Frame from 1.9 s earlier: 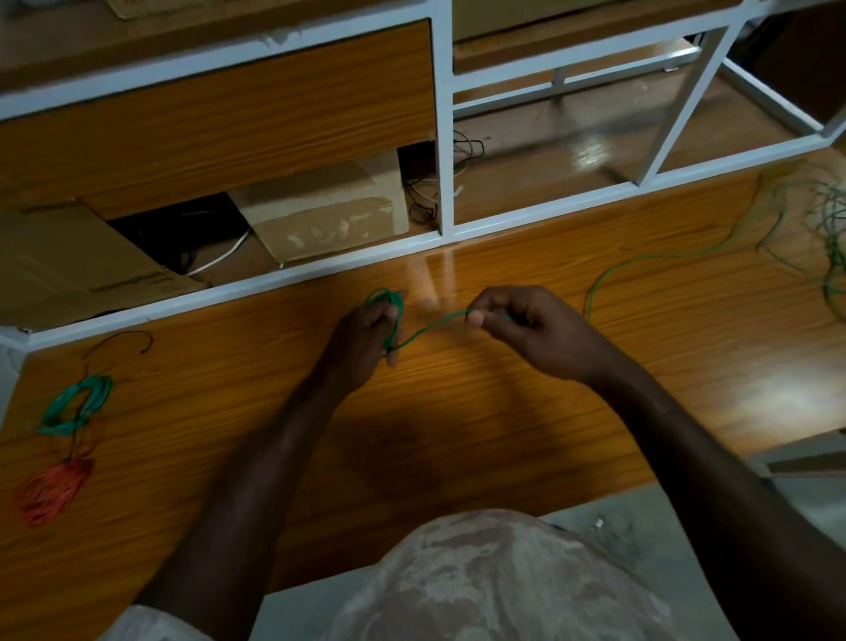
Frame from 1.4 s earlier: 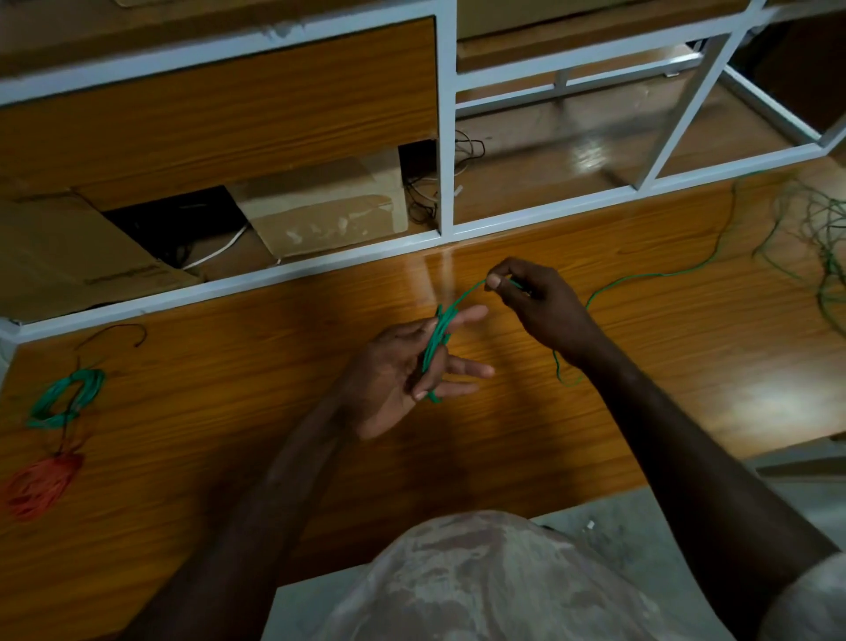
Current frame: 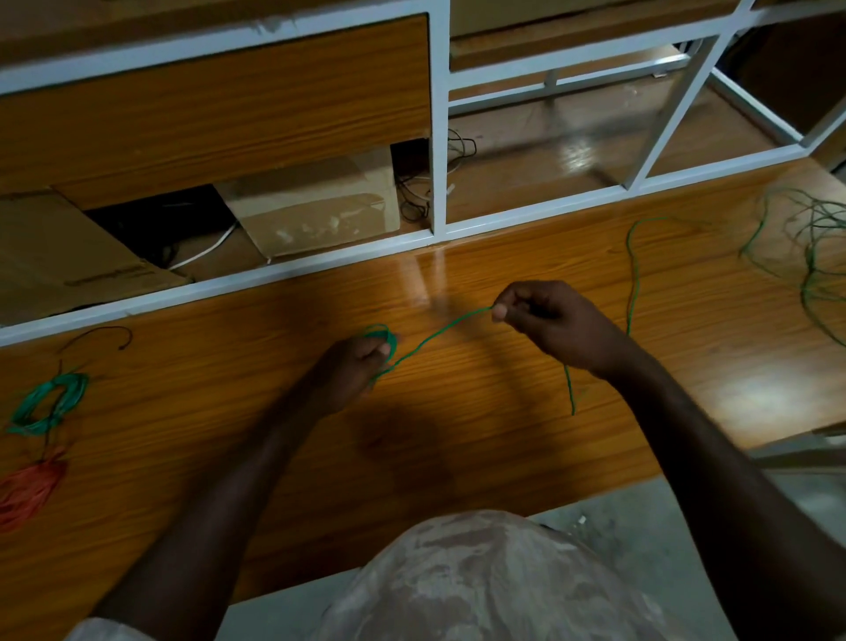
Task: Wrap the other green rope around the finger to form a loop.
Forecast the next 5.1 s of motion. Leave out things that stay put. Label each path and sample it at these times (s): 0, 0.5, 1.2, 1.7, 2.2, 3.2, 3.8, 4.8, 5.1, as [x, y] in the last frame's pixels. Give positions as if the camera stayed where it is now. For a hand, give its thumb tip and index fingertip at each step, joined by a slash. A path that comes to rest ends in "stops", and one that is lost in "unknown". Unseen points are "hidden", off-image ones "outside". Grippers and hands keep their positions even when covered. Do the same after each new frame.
long green rope: [389, 352] [418, 330] [395, 272] [401, 298] [430, 342] [377, 277] [441, 355] [336, 229] [341, 271]
left hand: [388, 342]/[404, 342] [417, 329]/[456, 320] [384, 237]/[413, 220] [394, 289]/[411, 281] [434, 337]/[474, 328] [360, 254]/[387, 236] [441, 340]/[471, 345] [318, 210]/[340, 179] [329, 250]/[338, 231]
right hand: [499, 310]/[500, 324] [483, 298]/[485, 311] [440, 360]/[432, 370] [446, 348]/[443, 363] [490, 283]/[491, 300] [432, 385]/[414, 393] [498, 283]/[497, 297] [441, 387]/[415, 376] [448, 403]/[427, 395]

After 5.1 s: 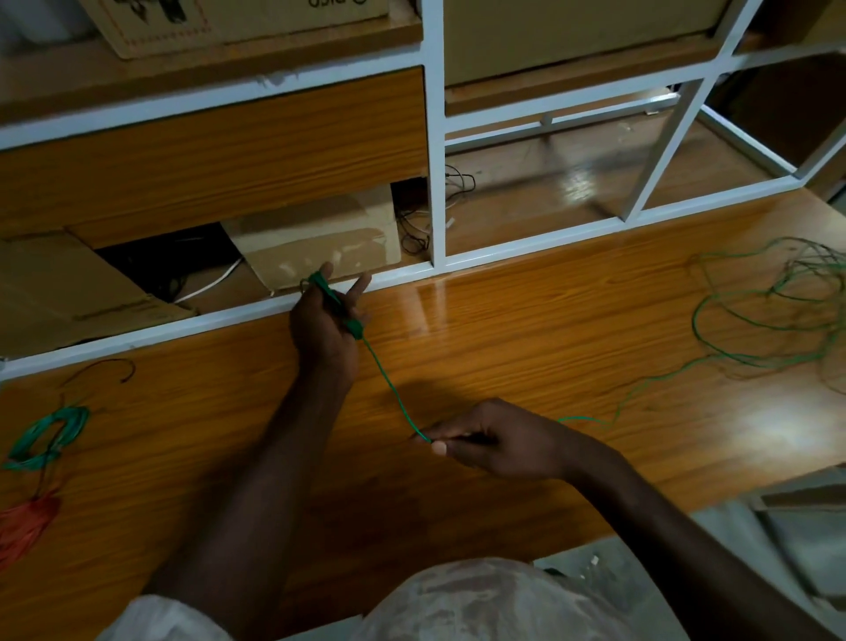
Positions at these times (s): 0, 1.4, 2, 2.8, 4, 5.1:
long green rope: [338, 307] [395, 357] [351, 327] [430, 384] [364, 302] [379, 302]
left hand: [328, 286]/[336, 266] [379, 335]/[421, 311] [338, 312]/[358, 293] [433, 378]/[465, 372] [349, 291]/[373, 284] [359, 284]/[401, 250]
right hand: [444, 441]/[423, 432] [453, 399]/[448, 409] [432, 455]/[416, 448] [497, 308]/[494, 323] [441, 411]/[423, 408] [447, 378]/[422, 358]

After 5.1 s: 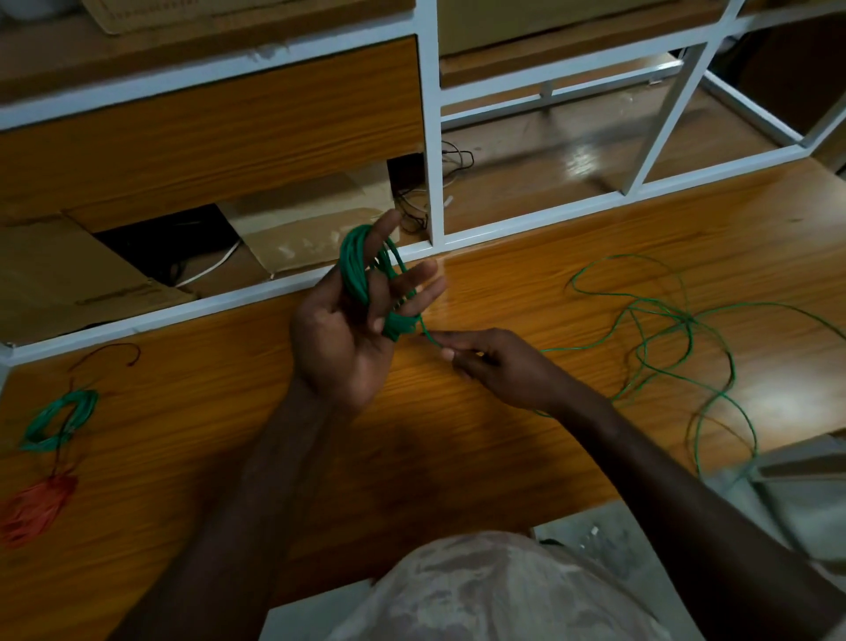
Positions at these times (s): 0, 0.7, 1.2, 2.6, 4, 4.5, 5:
long green rope: [377, 278] [428, 323] [456, 385] [445, 495] [540, 617] [530, 555] [562, 623]
left hand: [356, 260]/[397, 225] [420, 300]/[447, 290] [448, 367]/[494, 362] [426, 448]/[458, 427] outside/[608, 571] [506, 531]/[546, 474] [519, 542]/[558, 517]
right hand: [446, 352]/[421, 333] [481, 372]/[452, 372] [512, 297]/[507, 315] outside outside outside outside

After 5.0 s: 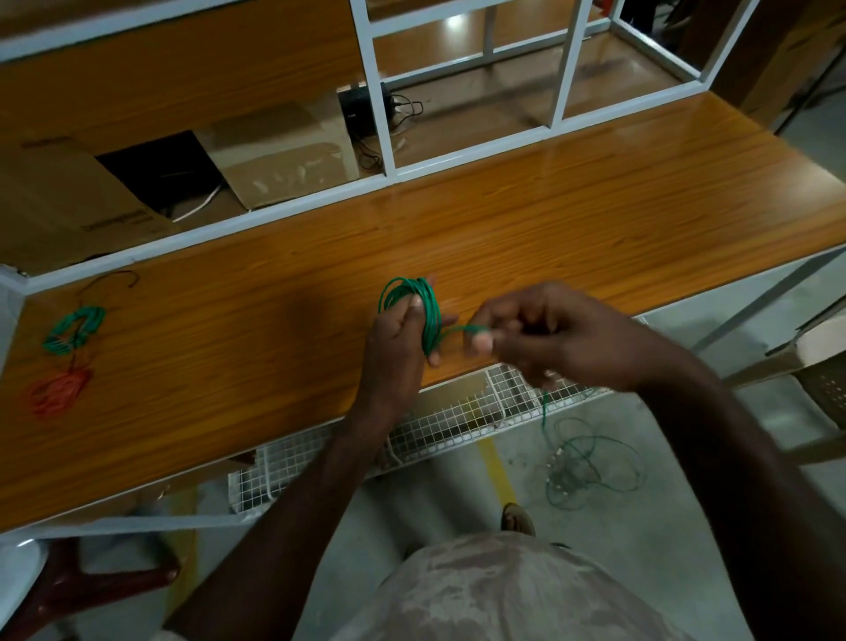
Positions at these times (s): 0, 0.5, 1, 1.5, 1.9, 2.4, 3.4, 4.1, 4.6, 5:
long green rope: [423, 309] [452, 342] [449, 299] [433, 274] [465, 286] [401, 312] [320, 210] [402, 284] [350, 226] [352, 207]
left hand: [411, 296]/[439, 283] [445, 328]/[481, 316] [436, 282]/[469, 256] [410, 264]/[429, 240] [451, 278]/[472, 276] [386, 290]/[427, 284] [329, 211]/[346, 225] [383, 263]/[429, 251] [330, 216]/[361, 183] [348, 205]/[378, 205]
right hand: [481, 343]/[471, 356] [505, 249]/[501, 266] [484, 328]/[482, 343] [499, 367]/[488, 373] [550, 253]/[551, 273] [429, 231]/[433, 247] [407, 287]/[404, 300] [458, 206]/[457, 222] [421, 292]/[399, 278] [397, 293]/[380, 300]

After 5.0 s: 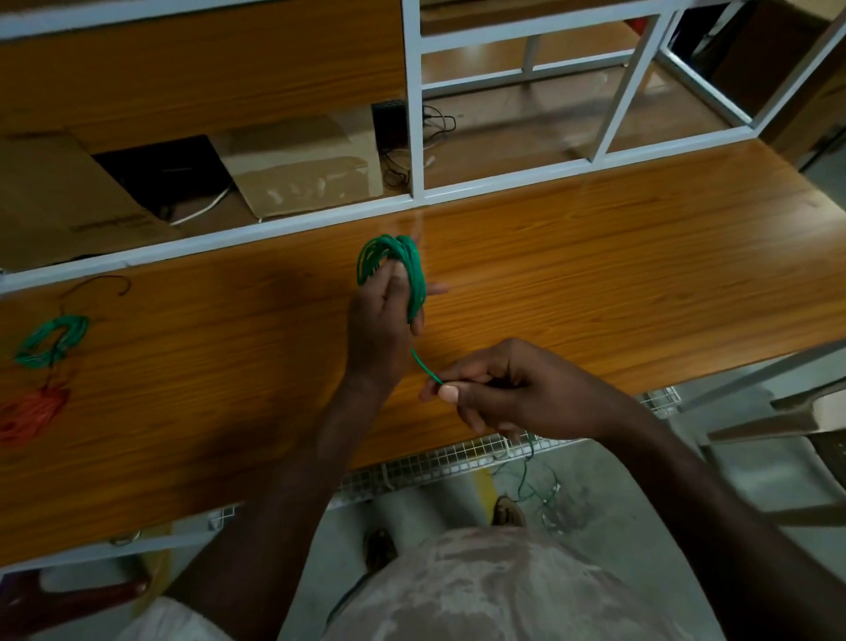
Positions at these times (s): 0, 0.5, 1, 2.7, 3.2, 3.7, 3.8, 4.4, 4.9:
long green rope: [399, 271] [431, 345] [424, 307] [434, 317] [387, 254] [407, 280] [429, 304] [436, 318] [394, 259]
left hand: [392, 263]/[424, 263] [425, 332]/[458, 341] [409, 298]/[468, 280] [430, 305]/[474, 294] [379, 246]/[409, 207] [404, 274]/[423, 279] [426, 298]/[450, 299] [422, 313]/[478, 284] [381, 248]/[413, 219]
right hand: [450, 389]/[427, 389] [511, 282]/[502, 300] [484, 294]/[475, 297] [499, 283]/[498, 299] [471, 344]/[449, 328] [495, 331]/[478, 341] [527, 277]/[517, 292] [494, 277]/[496, 290] [464, 380]/[469, 393]

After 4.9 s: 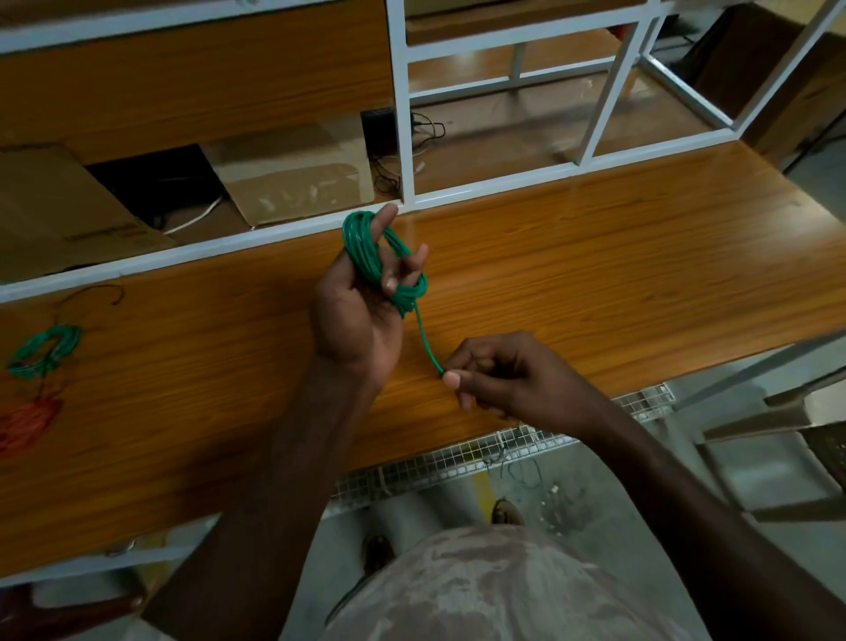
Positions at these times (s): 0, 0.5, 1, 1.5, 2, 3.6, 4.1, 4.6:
long green rope: [381, 260] [443, 320] [438, 318] [412, 280] [410, 282] [396, 251] [467, 338] [436, 296]
left hand: [368, 250]/[399, 221] [442, 309]/[469, 319] [427, 303]/[474, 287] [399, 267]/[437, 247] [411, 280]/[427, 299] [380, 239]/[408, 255] unknown
right hand: [452, 377]/[457, 390] [519, 269]/[507, 286] [500, 263]/[496, 280] [445, 363]/[430, 366] [504, 309]/[487, 329] [463, 383]/[445, 387] [535, 226]/[527, 249] [491, 305]/[494, 327]

